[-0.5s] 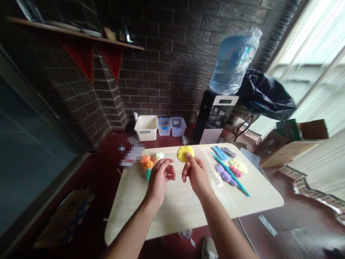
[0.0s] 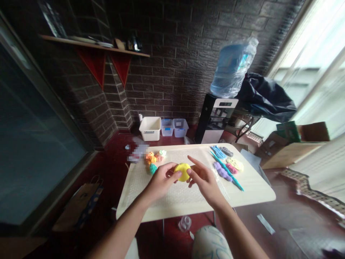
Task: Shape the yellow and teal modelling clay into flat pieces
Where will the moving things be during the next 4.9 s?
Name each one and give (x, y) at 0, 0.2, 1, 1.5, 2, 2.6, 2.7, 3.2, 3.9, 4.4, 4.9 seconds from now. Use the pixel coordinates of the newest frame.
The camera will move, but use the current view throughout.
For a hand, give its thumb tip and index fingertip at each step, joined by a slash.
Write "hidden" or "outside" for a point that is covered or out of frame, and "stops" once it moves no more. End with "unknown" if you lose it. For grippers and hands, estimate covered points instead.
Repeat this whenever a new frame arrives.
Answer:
yellow clay disc: (183, 172) (190, 180) (232, 176) (248, 175) stops
teal clay lump: (153, 169) (153, 169) (153, 169) (153, 169) (155, 168) (173, 170) (175, 171) (180, 171) (172, 173) (166, 174) (165, 176)
left hand: (184, 171)/(184, 170) (184, 173)/(182, 167) (178, 198)/(176, 198) (177, 194)/(178, 195) (147, 167)/(150, 167) (153, 166)/(155, 168) (157, 168)/(160, 171) (163, 166)/(165, 170) (166, 167)/(169, 174) (160, 162)/(169, 167) (158, 162)/(163, 174)
right hand: (187, 171)/(185, 158) (194, 178)/(191, 171) unknown

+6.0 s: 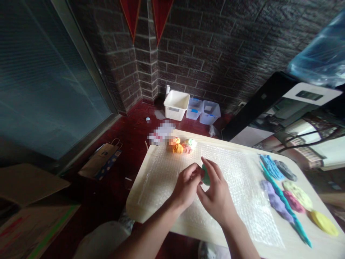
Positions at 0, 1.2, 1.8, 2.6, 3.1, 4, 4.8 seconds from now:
teal clay lump: (205, 175) (222, 183) (223, 182) (202, 170) (204, 177) (199, 184) (198, 182)
left hand: (203, 173)/(201, 179) (194, 164)/(197, 168) (202, 171)/(203, 173) (203, 169)/(204, 163) (200, 171)/(204, 172) (192, 162)/(196, 177) (193, 161)/(192, 176)
right hand: (199, 181)/(199, 158) (225, 163)/(226, 184) (224, 162)/(224, 190) (218, 165)/(208, 160) (207, 167)/(204, 174) (202, 167)/(203, 188) (207, 167)/(201, 180)

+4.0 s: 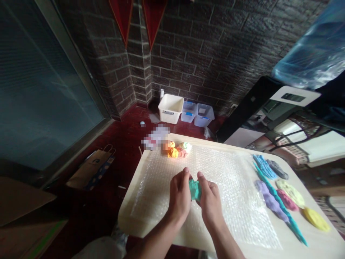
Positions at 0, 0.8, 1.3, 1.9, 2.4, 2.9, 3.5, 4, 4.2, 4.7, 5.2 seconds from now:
teal clay lump: (195, 189) (193, 187) (191, 175) (203, 175) (202, 176) (199, 175) (194, 185) (189, 187) (190, 193) (192, 180) (195, 197)
left hand: (187, 166)/(191, 182) (187, 165)/(188, 180) (179, 165)/(192, 172) (200, 174)/(200, 168) (200, 173)/(199, 171) (199, 171)/(194, 174) (190, 166)/(192, 180) (183, 161)/(178, 181) (189, 165)/(182, 187) (187, 163)/(189, 181) (192, 170)/(192, 189)
right hand: (197, 171)/(199, 193) (202, 171)/(196, 184) (187, 182)/(191, 166) (200, 177)/(201, 179) (198, 178)/(200, 180) (196, 176)/(202, 188) (189, 187)/(191, 195) (186, 188)/(188, 198) (185, 188)/(189, 199) (193, 178)/(196, 193) (192, 175)/(194, 193)

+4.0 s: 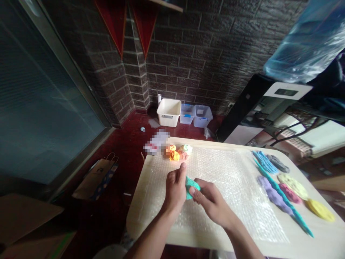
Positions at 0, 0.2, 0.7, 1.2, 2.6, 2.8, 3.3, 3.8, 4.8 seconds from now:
teal clay lump: (192, 188) (193, 194) (194, 181) (199, 197) (198, 185) (202, 197) (204, 190) (202, 198) (205, 196)
left hand: (184, 164)/(181, 183) (190, 167)/(185, 188) (188, 165)/(192, 182) (194, 171)/(196, 190) (193, 170)/(196, 180) (198, 176)/(200, 190) (197, 173)/(201, 187) (196, 174)/(200, 190) (198, 176)/(199, 192)
right hand: (189, 189)/(192, 199) (188, 189)/(193, 200) (195, 179)/(199, 193) (194, 176)/(198, 194) (204, 173)/(203, 192) (202, 172)/(203, 188) (207, 170)/(209, 191) (199, 173)/(201, 191) (205, 171)/(209, 190)

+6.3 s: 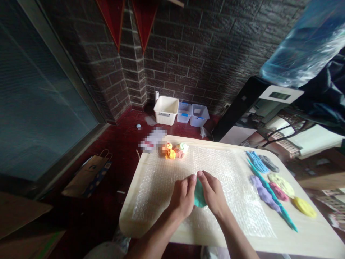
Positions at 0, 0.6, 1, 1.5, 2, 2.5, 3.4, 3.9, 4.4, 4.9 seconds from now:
teal clay lump: (199, 194) (202, 185) (199, 195) (195, 194) (196, 192) (195, 192) (197, 190) (199, 177) (182, 180) (180, 178)
left hand: (194, 176)/(198, 190) (198, 177)/(195, 188) (195, 176)/(199, 188) (189, 169)/(190, 189) (190, 171)/(188, 189) (190, 171)/(190, 188) (192, 171)/(193, 185) (198, 174)/(196, 182) (176, 160)/(190, 163) (178, 163)/(188, 163)
right hand: (198, 172)/(201, 187) (206, 167)/(204, 176) (199, 171)/(204, 189) (197, 172)/(203, 192) (200, 171)/(204, 189) (197, 173)/(197, 185) (195, 170)/(198, 186) (207, 166)/(204, 177) (186, 192)/(180, 182) (189, 180)/(184, 170)

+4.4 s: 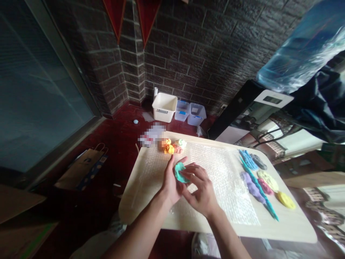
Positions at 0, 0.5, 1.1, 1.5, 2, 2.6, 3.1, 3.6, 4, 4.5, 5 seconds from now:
teal clay lump: (181, 173) (178, 171) (182, 178) (184, 183) (183, 183) (190, 182) (203, 225) outside outside outside outside
left hand: (175, 155)/(188, 158) (177, 157)/(186, 157) (173, 162)/(194, 165) (182, 160)/(197, 167) (194, 167)/(192, 174) (198, 164)/(188, 187) (210, 192)/(208, 211) outside outside outside outside
right hand: (184, 184)/(179, 174) (188, 172)/(183, 164) (169, 182)/(171, 159) (196, 176)/(187, 158) (210, 169)/(202, 167) (204, 172)/(193, 175) (207, 220)/(196, 205) outside/(183, 258) outside outside outside

